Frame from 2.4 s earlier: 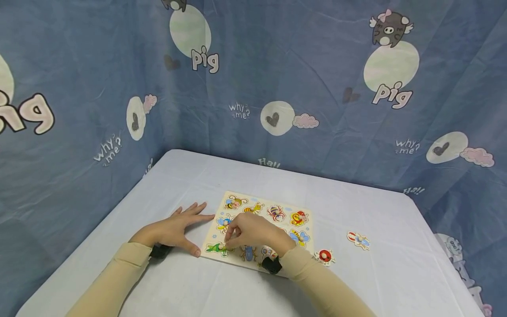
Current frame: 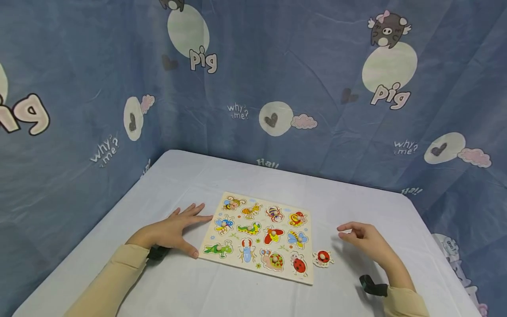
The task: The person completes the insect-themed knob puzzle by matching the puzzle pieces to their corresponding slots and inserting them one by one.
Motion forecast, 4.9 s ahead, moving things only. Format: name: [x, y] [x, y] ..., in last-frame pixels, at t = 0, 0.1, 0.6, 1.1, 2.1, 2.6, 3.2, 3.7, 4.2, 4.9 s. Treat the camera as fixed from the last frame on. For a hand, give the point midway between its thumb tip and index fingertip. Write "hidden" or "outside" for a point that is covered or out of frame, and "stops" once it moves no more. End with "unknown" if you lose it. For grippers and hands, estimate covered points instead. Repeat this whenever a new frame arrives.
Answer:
blue stag beetle puzzle piece with red pincers: [357, 241] [357, 241] [357, 241] [357, 241] [356, 240] [356, 239] [349, 233] [337, 227] [326, 223] [294, 226]
right hand: [329, 231] [331, 232] [338, 232] [343, 236] [349, 239] [349, 238] [341, 232] [330, 226] [317, 223] [285, 225]

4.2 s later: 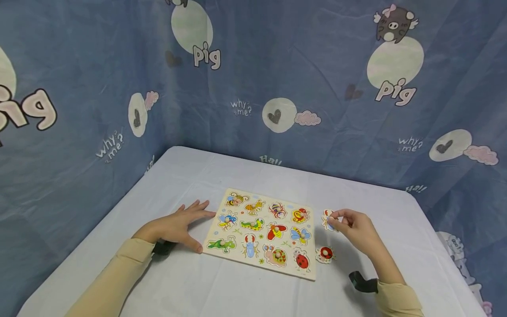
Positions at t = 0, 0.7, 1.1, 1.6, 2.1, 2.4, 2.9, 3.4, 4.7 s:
blue stag beetle puzzle piece with red pincers: [329, 220] [297, 222] [278, 228] [254, 243] [250, 247] stops
right hand: [320, 220] [288, 222] [270, 227] [250, 239] [242, 245] [242, 245] [241, 246] [242, 246] [281, 242]

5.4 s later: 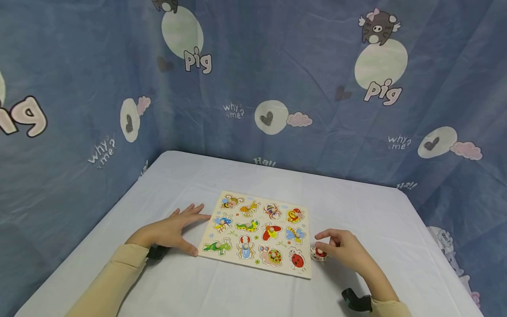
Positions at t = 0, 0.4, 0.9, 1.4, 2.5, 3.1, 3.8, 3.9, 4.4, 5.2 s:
red ladybug puzzle piece: [320, 253] [320, 253] [320, 253] [321, 252] [323, 251] [320, 247] [308, 251] [305, 252] [299, 258] [298, 259]
right hand: [307, 241] [309, 248] [310, 252] [312, 252] [315, 248] [311, 246] [298, 248] [296, 249] [290, 255] [288, 255]

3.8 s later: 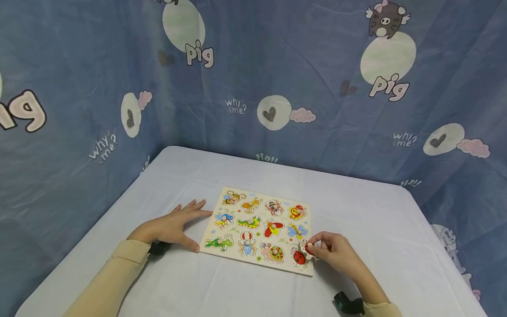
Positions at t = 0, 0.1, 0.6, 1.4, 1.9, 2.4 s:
red ladybug puzzle piece: [310, 249] [307, 250] [300, 256] stops
right hand: [300, 246] [298, 247] [292, 253] stops

